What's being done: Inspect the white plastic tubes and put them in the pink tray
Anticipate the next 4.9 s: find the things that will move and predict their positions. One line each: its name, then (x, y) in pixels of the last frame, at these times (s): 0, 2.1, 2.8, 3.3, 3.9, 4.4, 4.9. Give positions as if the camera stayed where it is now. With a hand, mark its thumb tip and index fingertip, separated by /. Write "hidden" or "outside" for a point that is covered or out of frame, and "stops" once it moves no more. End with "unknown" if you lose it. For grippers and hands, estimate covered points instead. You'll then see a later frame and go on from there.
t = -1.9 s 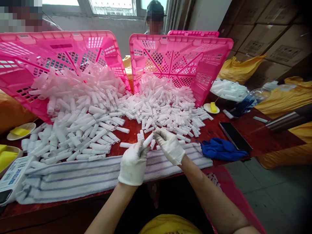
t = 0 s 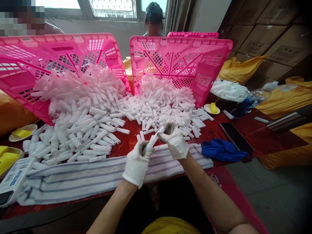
white plastic tube: (152, 142) (233, 196) hidden hidden hidden hidden hidden
white plastic tube: (123, 131) (125, 133) (138, 143) (152, 150) (153, 146) (174, 157) hidden
white plastic tube: hidden hidden (117, 140) (117, 140) (117, 140) (117, 140) (124, 141)
left hand: (153, 148)/(150, 144) (126, 135)/(129, 132) (142, 146)/(134, 140) (156, 148)/(152, 143) (155, 146)/(152, 145) (175, 159)/(174, 157) (123, 141)/(125, 138)
right hand: (157, 133)/(164, 129) (200, 143)/(198, 141) (160, 131)/(158, 127) (154, 140)/(155, 141) (163, 139)/(165, 140) (182, 150)/(181, 151) (194, 138)/(190, 135)

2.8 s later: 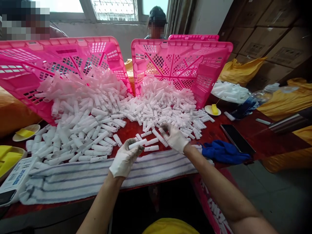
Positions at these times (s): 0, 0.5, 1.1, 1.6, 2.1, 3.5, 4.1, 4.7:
white plastic tube: (138, 144) (153, 151) (153, 147) (174, 158) hidden hidden hidden hidden
white plastic tube: (117, 140) (117, 140) (117, 140) (117, 140) (124, 142) (158, 151) (163, 151) (160, 144)
left hand: (142, 146)/(134, 140) (156, 149)/(153, 144) (155, 146)/(152, 145) (175, 159)/(174, 158) (124, 141)/(126, 138) (160, 152)/(160, 151) (161, 155)/(166, 160) (157, 151)/(155, 140)
right hand: (160, 131)/(159, 128) (154, 140)/(155, 141) (163, 140)/(165, 140) (182, 150)/(181, 152) (194, 139)/(190, 136) (161, 135)/(157, 132) (164, 129)/(158, 124) (168, 130)/(173, 131)

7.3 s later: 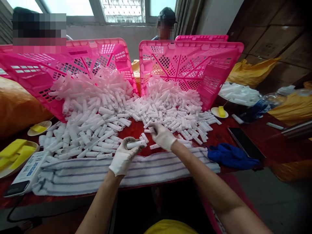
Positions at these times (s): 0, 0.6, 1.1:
white plastic tube: (136, 144) (146, 143) (155, 145)
left hand: (142, 146)/(134, 139) (150, 145)/(142, 139) (156, 146)/(152, 141)
right hand: (151, 132)/(150, 128) (161, 135)/(162, 133) (168, 134)/(168, 136)

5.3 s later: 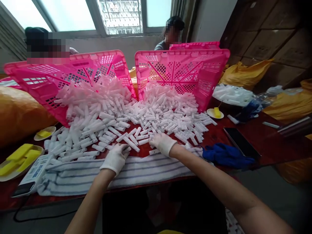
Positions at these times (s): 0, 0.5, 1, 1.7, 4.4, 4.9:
white plastic tube: (126, 150) (133, 148) (154, 143) (160, 148) (169, 158) (211, 209)
left hand: (130, 149)/(130, 147) (137, 148)/(138, 144) (155, 146)/(154, 140) (162, 156)/(160, 149) unknown

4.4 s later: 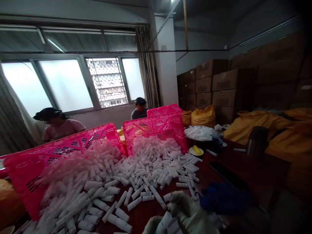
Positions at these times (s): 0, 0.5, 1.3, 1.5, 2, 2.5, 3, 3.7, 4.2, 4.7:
white plastic tube: (164, 222) outside outside outside outside outside outside hidden hidden hidden
white plastic tube: hidden hidden hidden hidden hidden hidden (177, 201) (163, 200) (178, 218) (181, 221)
right hand: (170, 209)/(169, 201) outside outside outside outside outside outside (178, 185)/(177, 183) (174, 196)/(173, 199) (182, 210)/(182, 207)

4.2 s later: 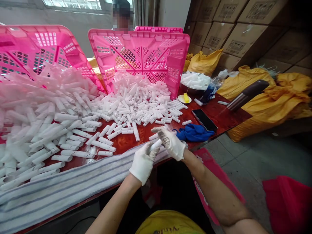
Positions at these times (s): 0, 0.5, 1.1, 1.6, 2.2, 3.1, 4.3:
white plastic tube: (156, 146) (159, 148) (165, 153) (210, 168) hidden hidden hidden
white plastic tube: (136, 132) (136, 132) (136, 132) (136, 132) (130, 124) (149, 139) hidden
white plastic tube: hidden hidden hidden hidden hidden (131, 142) (135, 134)
left hand: (159, 147)/(157, 144) (154, 149)/(160, 156) (162, 151)/(170, 162) (136, 137)/(143, 134) (133, 126)/(132, 122) (151, 142)/(150, 141) (138, 135)/(135, 128)
right hand: (159, 133)/(156, 135) (164, 143)/(164, 141) (174, 147)/(173, 147) (202, 145)/(204, 143) (169, 118)/(171, 112) (153, 126)/(154, 129) (174, 120)/(173, 117)

